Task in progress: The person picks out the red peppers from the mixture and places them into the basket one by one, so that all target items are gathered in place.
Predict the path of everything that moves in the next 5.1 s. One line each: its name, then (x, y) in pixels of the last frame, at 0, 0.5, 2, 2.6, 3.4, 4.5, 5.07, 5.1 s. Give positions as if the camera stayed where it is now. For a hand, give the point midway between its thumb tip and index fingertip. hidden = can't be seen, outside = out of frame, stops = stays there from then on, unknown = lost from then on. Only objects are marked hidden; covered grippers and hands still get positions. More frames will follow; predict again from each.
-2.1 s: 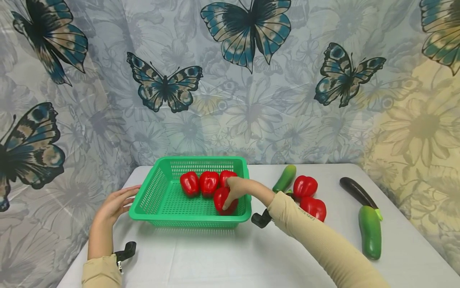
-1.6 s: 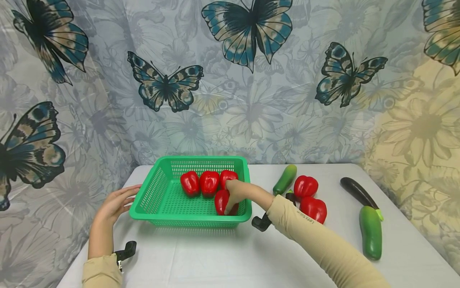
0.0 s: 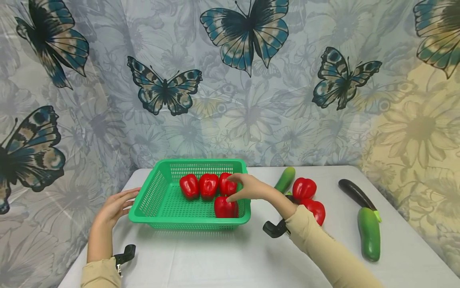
red bell pepper: (313, 214) (313, 214) (313, 214) (313, 214) (310, 214) (308, 207) (301, 195) (300, 194)
right hand: (233, 190) (252, 181) (312, 194) (316, 207) (317, 210) (317, 205) (310, 193) (309, 192)

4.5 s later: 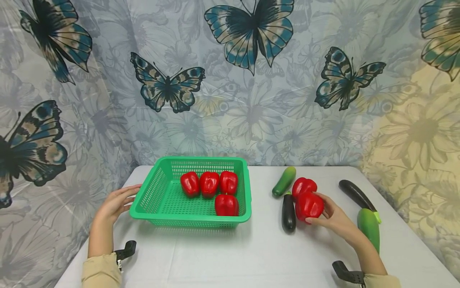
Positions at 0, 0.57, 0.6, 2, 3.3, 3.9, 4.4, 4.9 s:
red bell pepper: (310, 207) (303, 195) (302, 194) (268, 173) (233, 165) (223, 169) (217, 172) (210, 176)
right hand: (318, 205) (311, 193) (310, 192) (276, 171) (239, 162) (227, 167) (220, 171) (214, 174)

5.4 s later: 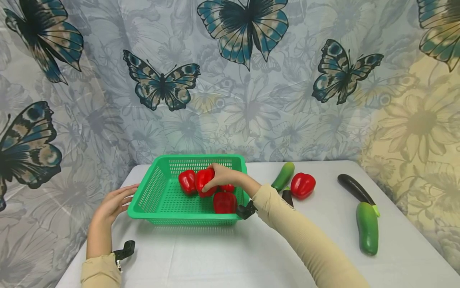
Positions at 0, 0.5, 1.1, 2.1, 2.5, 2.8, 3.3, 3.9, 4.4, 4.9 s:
red bell pepper: (206, 182) (205, 185) (202, 190) (201, 194) (201, 196) (201, 198) (202, 202) stops
right hand: (210, 180) (209, 184) (205, 188) (204, 194) (204, 195) (205, 196) (207, 201) (208, 203) (208, 198) (211, 189)

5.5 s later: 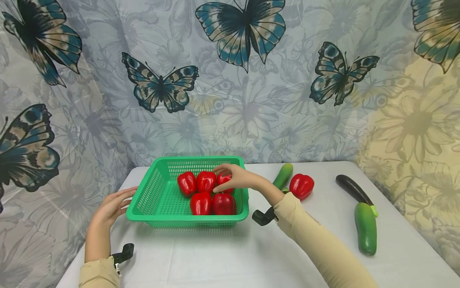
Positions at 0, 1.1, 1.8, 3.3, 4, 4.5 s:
red bell pepper: (302, 186) (302, 186) (302, 186) (300, 184) (301, 182) (299, 174)
right hand: (220, 181) (264, 167) (289, 169) (309, 181) (310, 179) (309, 171)

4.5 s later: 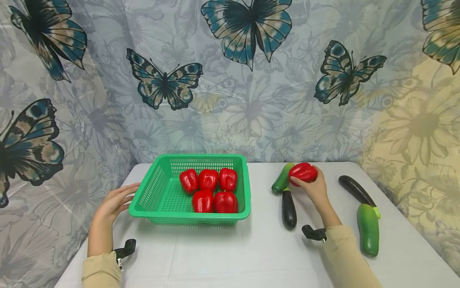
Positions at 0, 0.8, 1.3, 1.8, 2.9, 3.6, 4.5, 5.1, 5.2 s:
red bell pepper: (303, 174) (279, 157) (258, 154) (239, 153) (210, 159) (194, 175) (184, 185) (181, 192) (180, 194)
right hand: (312, 171) (287, 155) (266, 151) (246, 150) (214, 158) (199, 170) (187, 183) (184, 191) (184, 192)

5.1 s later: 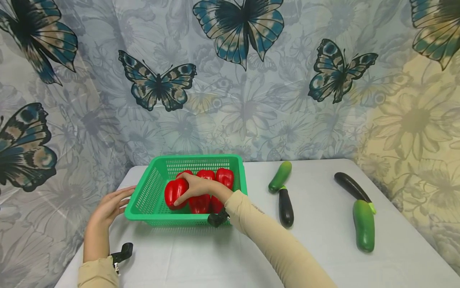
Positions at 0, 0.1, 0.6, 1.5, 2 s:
red bell pepper: (177, 194) (176, 195) (175, 199) (177, 203) (178, 203)
right hand: (180, 192) (180, 193) (179, 198) (183, 202) (188, 190)

